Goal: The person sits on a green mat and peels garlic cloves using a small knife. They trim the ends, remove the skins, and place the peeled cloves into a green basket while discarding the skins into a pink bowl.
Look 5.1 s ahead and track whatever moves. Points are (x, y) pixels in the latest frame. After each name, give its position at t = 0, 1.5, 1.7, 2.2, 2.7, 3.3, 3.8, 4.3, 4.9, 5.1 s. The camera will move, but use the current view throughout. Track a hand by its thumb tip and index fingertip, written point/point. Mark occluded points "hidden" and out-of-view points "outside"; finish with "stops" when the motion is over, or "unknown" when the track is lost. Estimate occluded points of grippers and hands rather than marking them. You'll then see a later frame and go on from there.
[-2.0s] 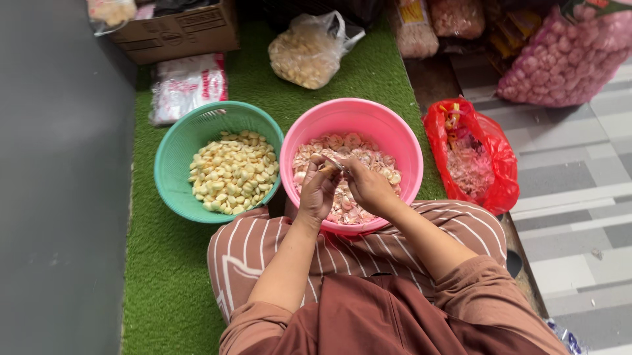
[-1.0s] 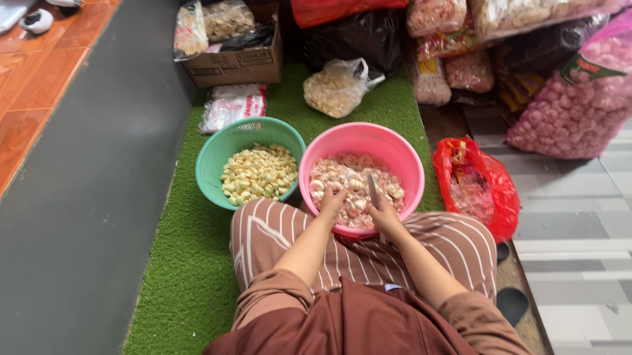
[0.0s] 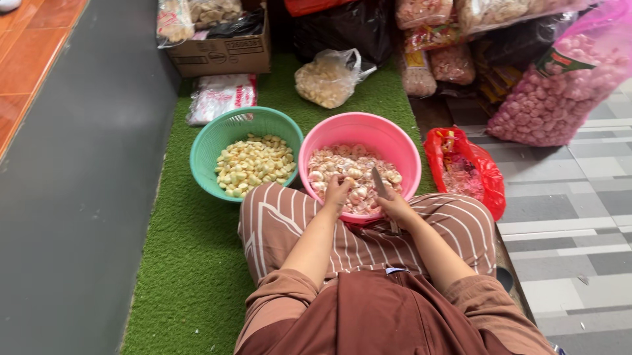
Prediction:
small kitchen knife: (383, 194) (368, 152) (365, 159) (346, 161) (354, 155) (345, 158) stops
garlic clove: (349, 181) (344, 161) (335, 157) (335, 153) (339, 155) (336, 156) (340, 160) (340, 156) stops
left hand: (354, 175)/(351, 170) (342, 161)/(343, 155) (334, 158)/(334, 151) (331, 153)/(336, 147) (334, 155)/(341, 153) (338, 156)/(343, 154) (334, 155)/(344, 158) (344, 158)/(346, 156) stops
right hand: (374, 197)/(373, 186) (363, 157)/(361, 154) (356, 164)/(359, 157) (352, 168)/(346, 148) (358, 162)/(351, 144) (353, 165)/(347, 154) stops

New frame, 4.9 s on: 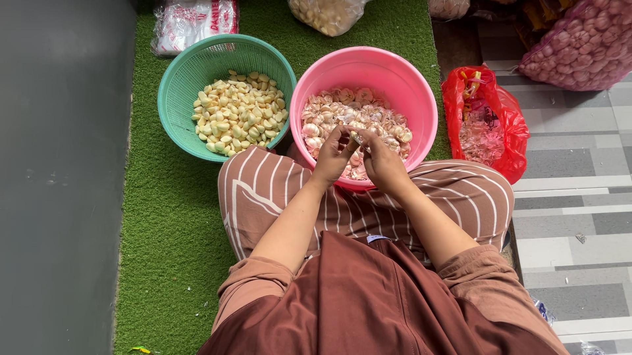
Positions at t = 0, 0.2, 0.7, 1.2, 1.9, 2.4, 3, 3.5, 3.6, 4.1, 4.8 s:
small kitchen knife: (359, 140) (360, 140) (372, 140) (357, 139) (359, 142) (366, 142) (372, 146) (362, 142) (362, 141) (363, 146) (391, 129)
garlic clove: (353, 135) (354, 135) (351, 133) (349, 135) (351, 137) (353, 137) (355, 135) (355, 138) (355, 138) (355, 138) (313, 116)
left hand: (358, 141)/(357, 133) (358, 141)/(355, 134) (355, 141)/(353, 129) (352, 140)/(352, 132) (353, 140)/(352, 132) (356, 142)/(355, 134) (357, 141)/(358, 130) (359, 144)/(357, 133) (358, 144)/(356, 132) (358, 143)/(357, 132) (317, 115)/(319, 115)
right hand: (368, 155)/(363, 131) (367, 155)/(362, 135) (373, 151)/(370, 127) (368, 154)/(361, 136) (369, 157)/(364, 134) (371, 158)/(367, 134) (371, 156)/(368, 133) (368, 156)/(365, 135) (369, 155)/(365, 136) (370, 158)/(366, 137) (384, 137)/(379, 128)

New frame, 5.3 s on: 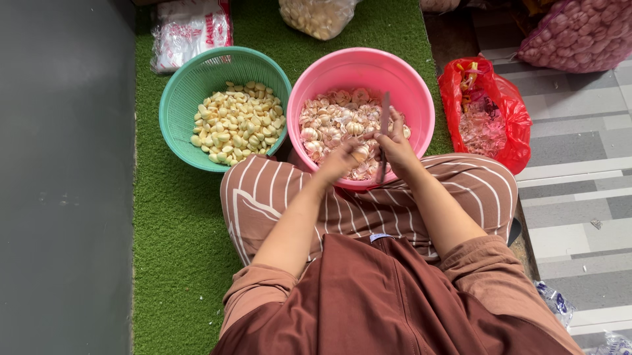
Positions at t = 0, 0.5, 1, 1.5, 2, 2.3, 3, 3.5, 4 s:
small kitchen knife: (383, 138) (363, 122) (364, 136) (375, 127) (376, 133) (362, 131) (361, 124) (384, 127) (393, 131)
left hand: (366, 153)/(364, 142) (362, 155)/(365, 147) (361, 149)/(363, 143) (365, 150)/(362, 147) (365, 155)/(360, 143) (354, 151)/(348, 142) (354, 149)/(349, 138) (365, 160)/(360, 146) (362, 166)/(361, 147)
right hand: (376, 136)/(387, 109) (383, 127)/(381, 110) (376, 136)/(369, 119) (378, 132)/(370, 126) (382, 133)/(380, 134) (387, 129)/(394, 127) (386, 130)/(379, 123) (379, 135)/(385, 114) (387, 136)/(394, 114)

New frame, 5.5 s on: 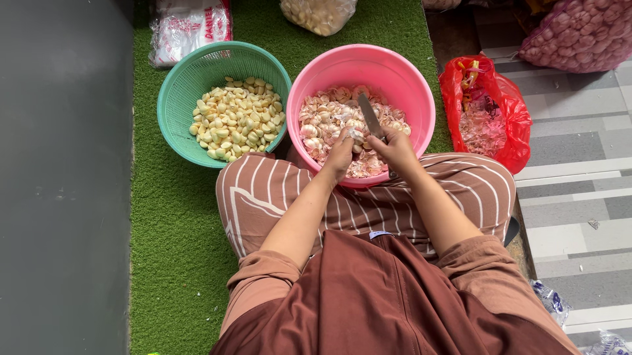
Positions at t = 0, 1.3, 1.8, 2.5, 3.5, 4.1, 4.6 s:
small kitchen knife: (377, 132) (377, 132) (365, 132) (377, 128) (385, 127) (371, 139) (358, 140)
left hand: (354, 137)/(360, 127) (360, 139)/(356, 131) (358, 140)/(351, 139) stops
right hand: (366, 139)/(368, 141) (375, 139)/(369, 129) (368, 149)/(368, 131) (373, 140)/(374, 129) (386, 138)/(382, 128) (370, 152)/(366, 128) (367, 147)/(365, 133)

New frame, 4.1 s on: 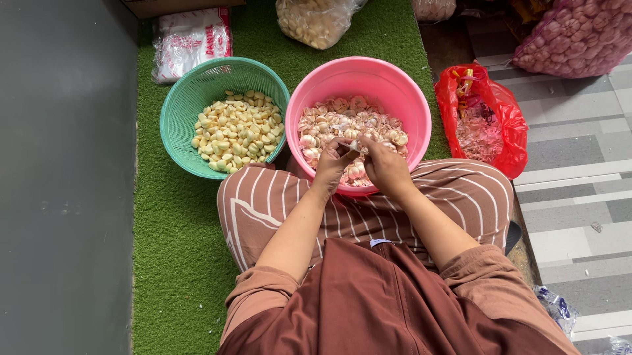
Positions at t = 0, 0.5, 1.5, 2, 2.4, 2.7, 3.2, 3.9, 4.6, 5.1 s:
small kitchen knife: (368, 146) (356, 147) (367, 149) (384, 135) (364, 147) (364, 144) (372, 140) (380, 138) (368, 141) (369, 146)
right hand: (367, 158)/(363, 135) (365, 154)/(362, 140) (368, 155)/(365, 140) (382, 144)/(381, 128) (371, 156)/(367, 131) (370, 155)/(364, 137) (378, 145)/(373, 131) (376, 151)/(375, 128) (374, 147)/(370, 135) (374, 152)/(370, 133)

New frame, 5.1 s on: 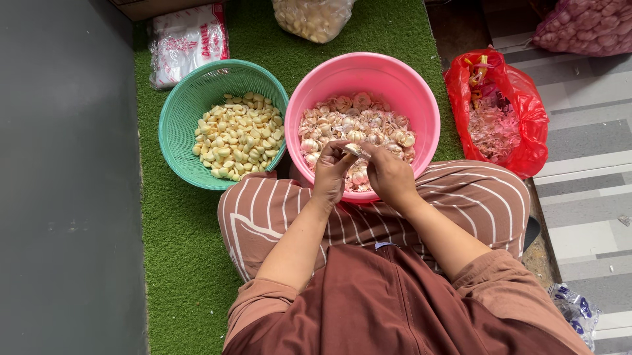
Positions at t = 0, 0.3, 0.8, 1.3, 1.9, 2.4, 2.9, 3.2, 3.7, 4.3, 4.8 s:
small kitchen knife: (364, 156) (366, 151) (363, 150) (365, 150) (372, 150) (386, 139) (361, 159) stops
right hand: (370, 162)/(364, 143) (373, 158)/(367, 145) (371, 166)/(368, 142) (368, 165)/(365, 149) (376, 157)/(372, 144) (386, 149)/(385, 128) (366, 164)/(360, 147) (365, 163)/(361, 152) (369, 165)/(363, 142) (365, 166)/(359, 149) (369, 161)/(364, 148)

